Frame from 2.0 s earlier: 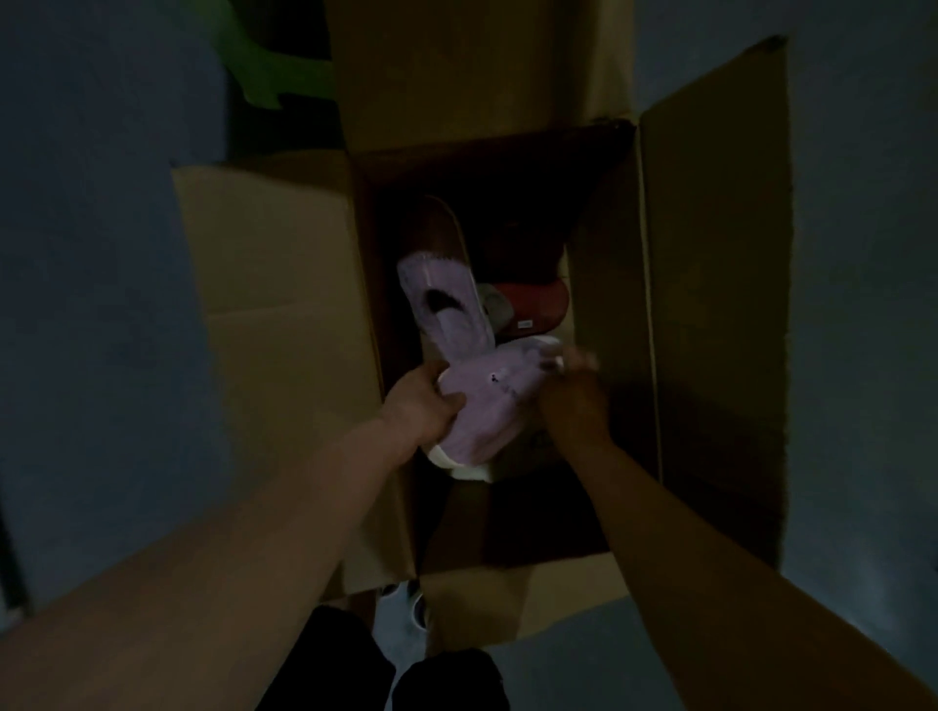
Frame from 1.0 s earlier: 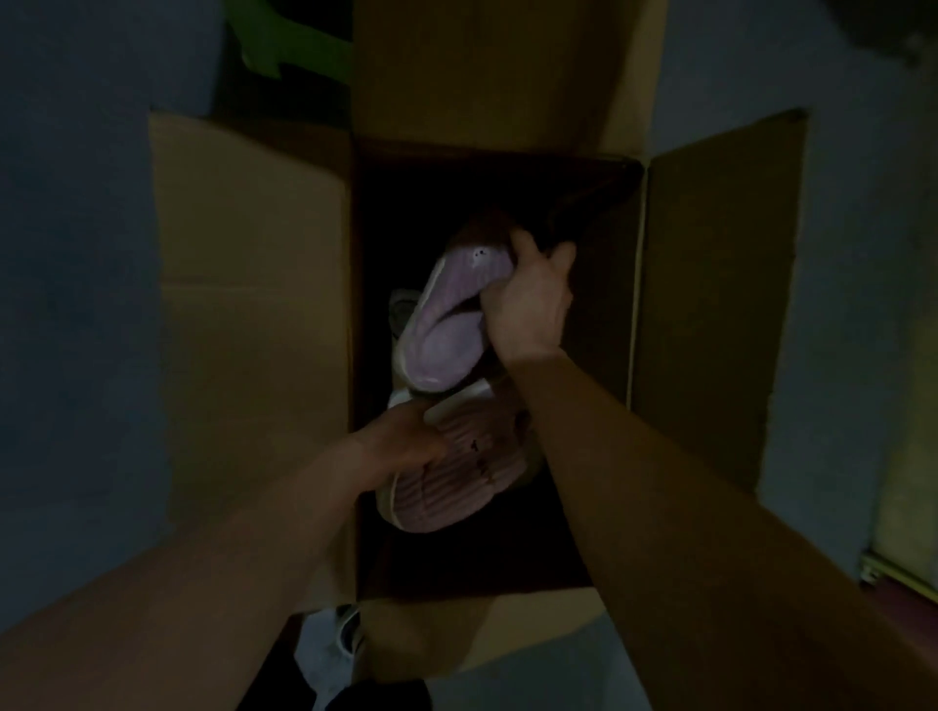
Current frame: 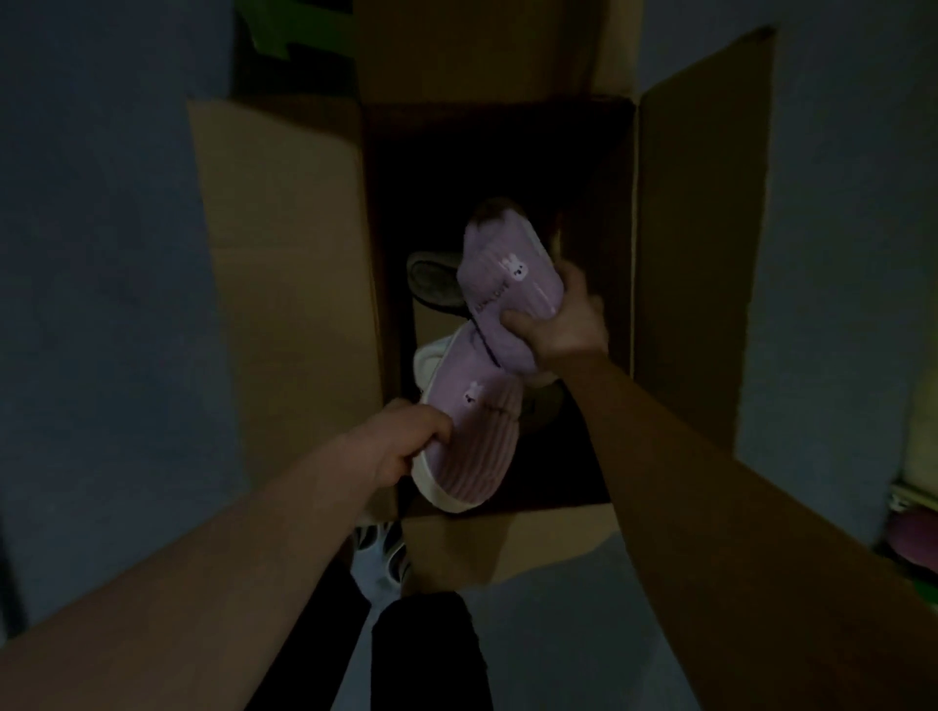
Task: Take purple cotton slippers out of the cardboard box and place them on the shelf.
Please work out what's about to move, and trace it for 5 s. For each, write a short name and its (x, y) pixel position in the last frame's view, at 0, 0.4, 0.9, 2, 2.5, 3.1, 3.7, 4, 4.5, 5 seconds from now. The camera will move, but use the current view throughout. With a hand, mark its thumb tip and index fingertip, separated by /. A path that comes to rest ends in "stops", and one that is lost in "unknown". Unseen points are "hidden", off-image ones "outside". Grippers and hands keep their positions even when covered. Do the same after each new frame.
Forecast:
purple ribbed cotton slipper: (469, 421) (450, 409) (280, 611) hidden hidden hidden hidden hidden hidden hidden
purple ribbed cotton slipper: (510, 284) (592, 350) hidden hidden hidden hidden hidden hidden hidden hidden
left hand: (453, 441)/(456, 432) (420, 476)/(426, 438) unknown
right hand: (508, 313)/(557, 263) (596, 334)/(643, 309) unknown

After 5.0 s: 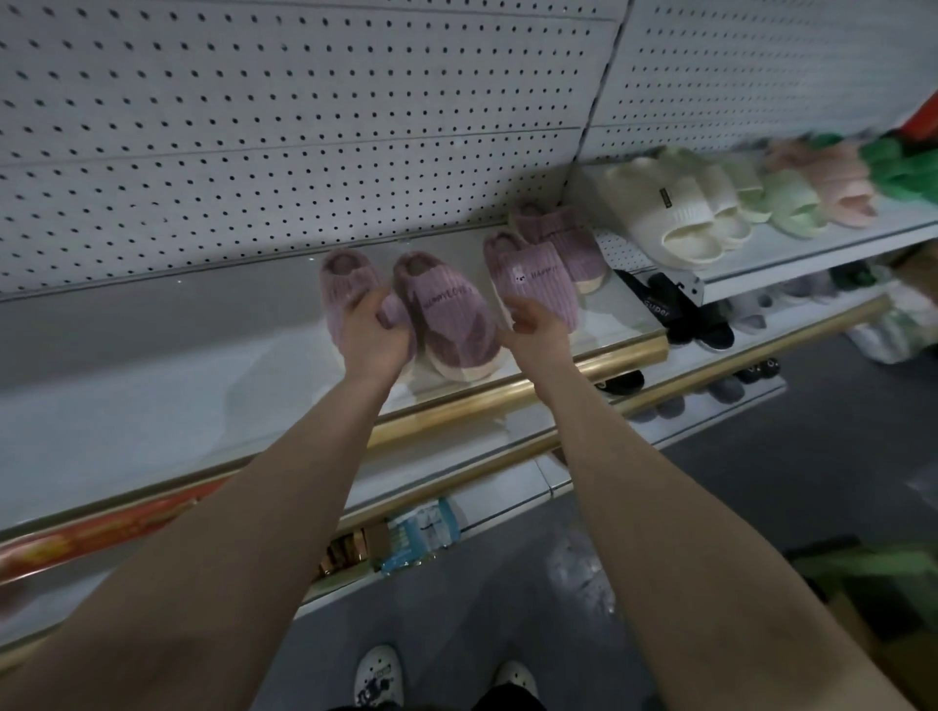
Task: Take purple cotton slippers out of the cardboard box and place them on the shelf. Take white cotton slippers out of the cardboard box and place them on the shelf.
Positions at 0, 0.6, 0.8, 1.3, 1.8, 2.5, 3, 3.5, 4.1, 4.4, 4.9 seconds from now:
left hand: (396, 322)/(395, 290) (667, 415)/(682, 391) (785, 492)/(806, 475) outside outside outside outside outside outside outside outside
right hand: (497, 333)/(507, 302) (706, 442)/(720, 409) (820, 534)/(835, 502) outside outside outside outside outside outside outside outside

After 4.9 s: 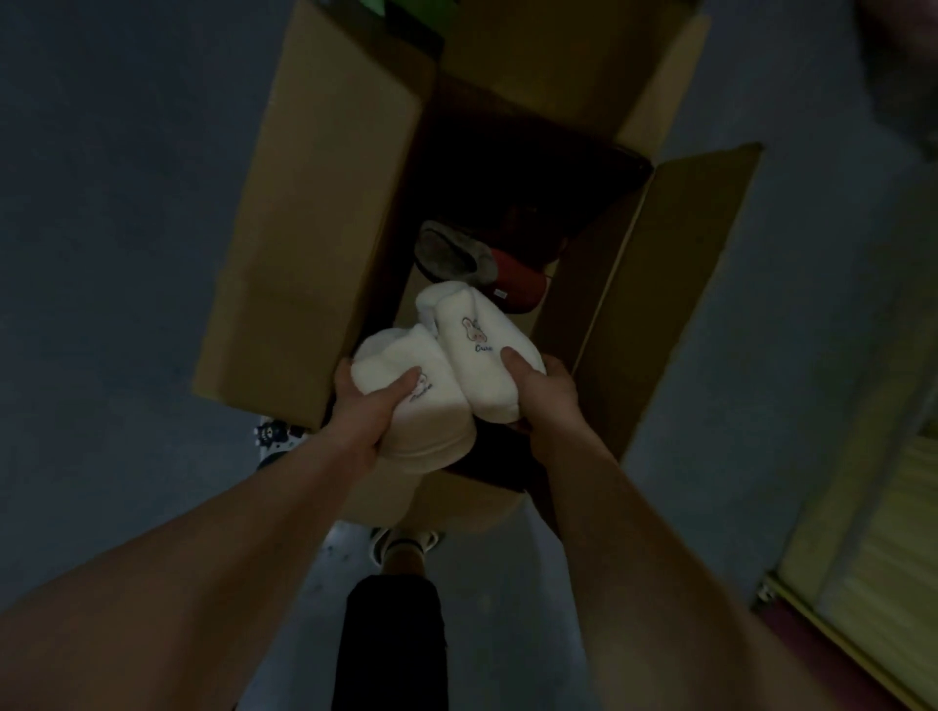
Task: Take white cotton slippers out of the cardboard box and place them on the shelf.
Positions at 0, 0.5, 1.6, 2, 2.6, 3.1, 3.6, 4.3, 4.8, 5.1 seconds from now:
white slipper with bunny: (415, 396) (374, 403) hidden hidden hidden hidden hidden hidden hidden hidden
white slipper with bunny: (481, 349) (516, 397) hidden hidden hidden hidden hidden hidden hidden hidden
left hand: (423, 368)/(368, 361) (361, 443)/(346, 369) unknown
right hand: (506, 350)/(528, 355) (535, 448)/(566, 439) unknown

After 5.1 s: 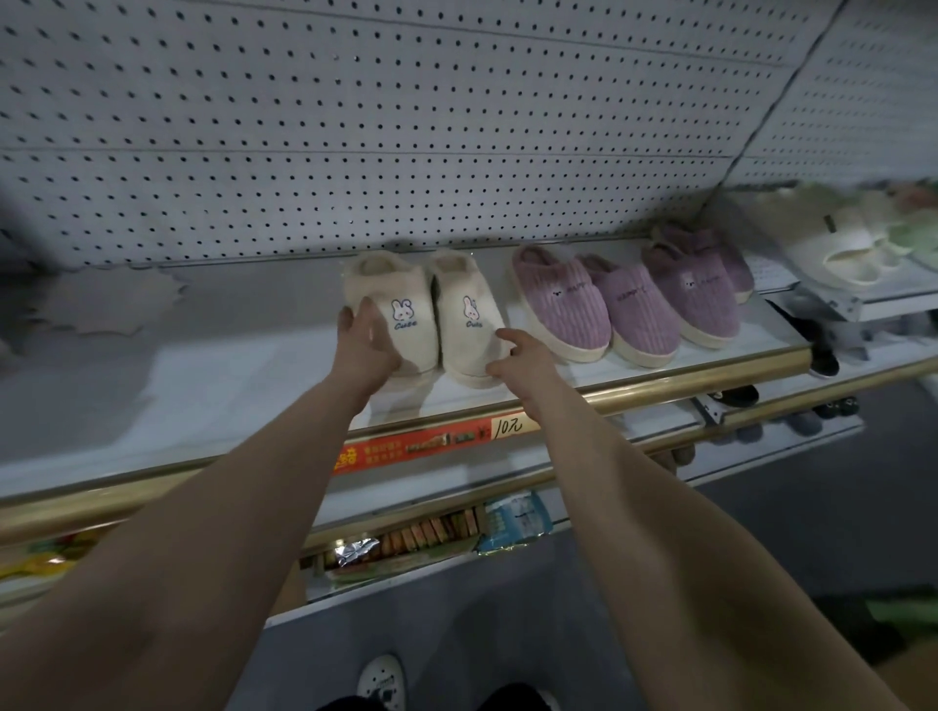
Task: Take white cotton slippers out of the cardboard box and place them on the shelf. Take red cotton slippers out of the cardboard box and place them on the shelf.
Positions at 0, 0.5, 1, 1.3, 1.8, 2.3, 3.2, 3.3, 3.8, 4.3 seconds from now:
white slipper with bunny: (393, 312) (373, 307) stops
left hand: (393, 349)/(375, 301) (447, 302)/(454, 268) (738, 373)/(744, 344) outside outside outside outside outside outside outside
right hand: (493, 370)/(499, 330) (543, 341)/(548, 307) (778, 410)/(791, 377) outside outside outside outside outside outside outside

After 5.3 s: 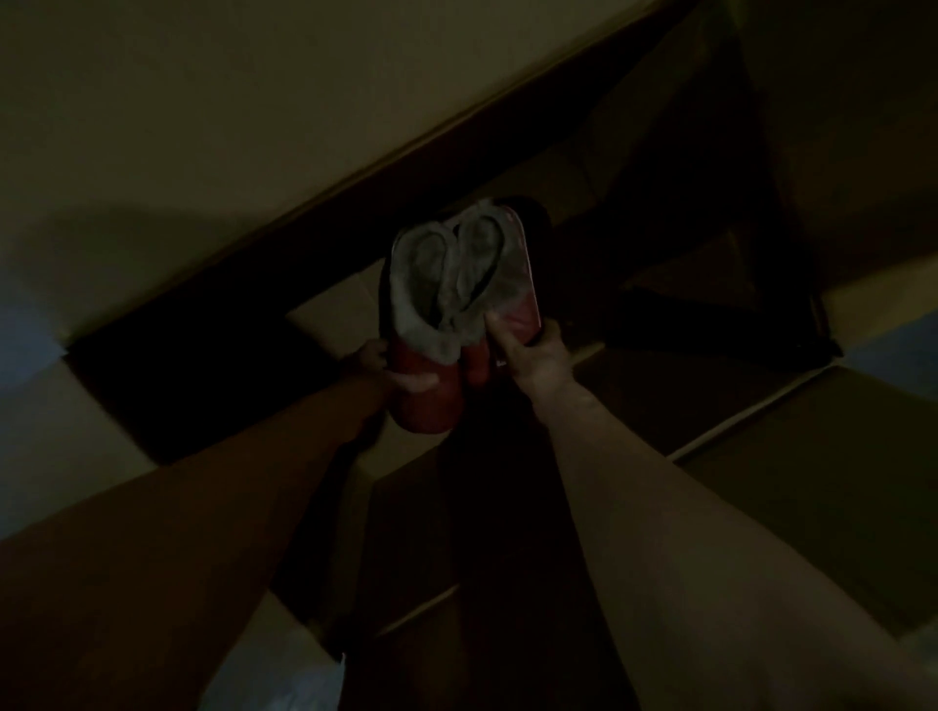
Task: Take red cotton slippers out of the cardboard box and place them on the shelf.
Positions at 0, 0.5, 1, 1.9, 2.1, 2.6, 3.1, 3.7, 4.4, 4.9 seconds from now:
red fur-lined slipper: (427, 330) (398, 377) (297, 705) hidden hidden hidden hidden hidden hidden hidden
red fur-lined slipper: (495, 290) (513, 358) outside hidden hidden hidden hidden hidden hidden hidden
left hand: (451, 374)/(414, 346) (420, 410)/(394, 374) unknown
right hand: (477, 308)/(525, 321) (524, 379)/(556, 360) unknown

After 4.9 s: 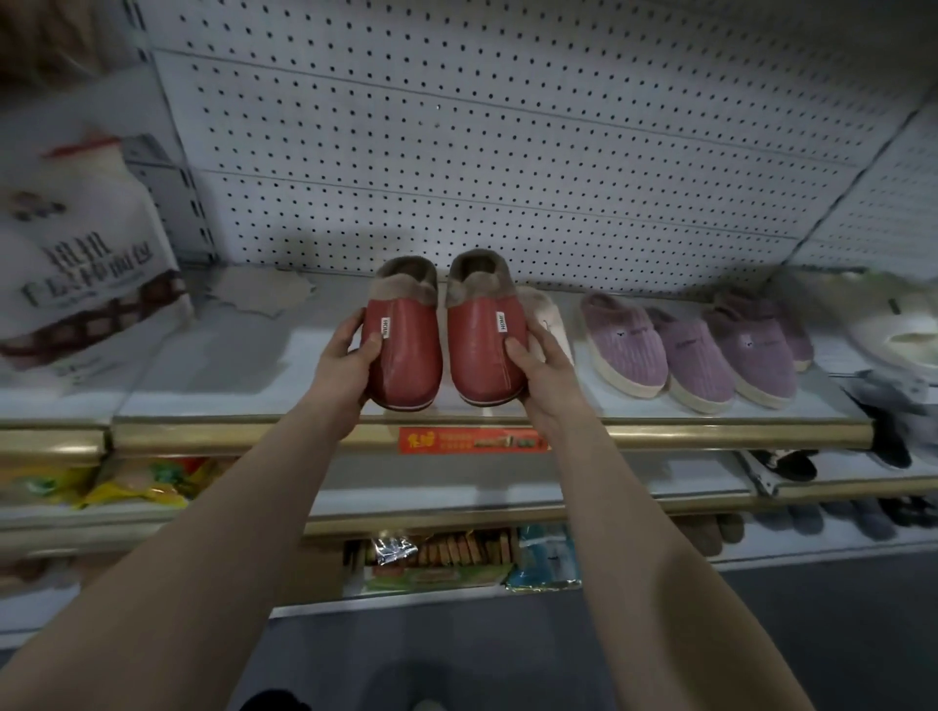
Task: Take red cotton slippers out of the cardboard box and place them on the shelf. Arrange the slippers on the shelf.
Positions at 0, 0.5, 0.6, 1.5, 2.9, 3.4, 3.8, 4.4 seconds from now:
red fur-lined slipper: (403, 334) (302, 330) (303, 331) (301, 336) (301, 314) hidden hidden hidden
red fur-lined slipper: (485, 328) (378, 335) (374, 340) (359, 324) (365, 314) hidden hidden hidden
left hand: (377, 332)/(366, 309) (297, 333)/(293, 314) (296, 335)/(294, 315) (338, 329)/(339, 295) (501, 343)/(510, 315) (905, 429)/(920, 393) outside outside
right hand: (504, 345)/(519, 321) (400, 356)/(428, 346) (397, 359)/(426, 353) (370, 370)/(402, 350) (529, 370)/(561, 351) (933, 473)/outside outside outside

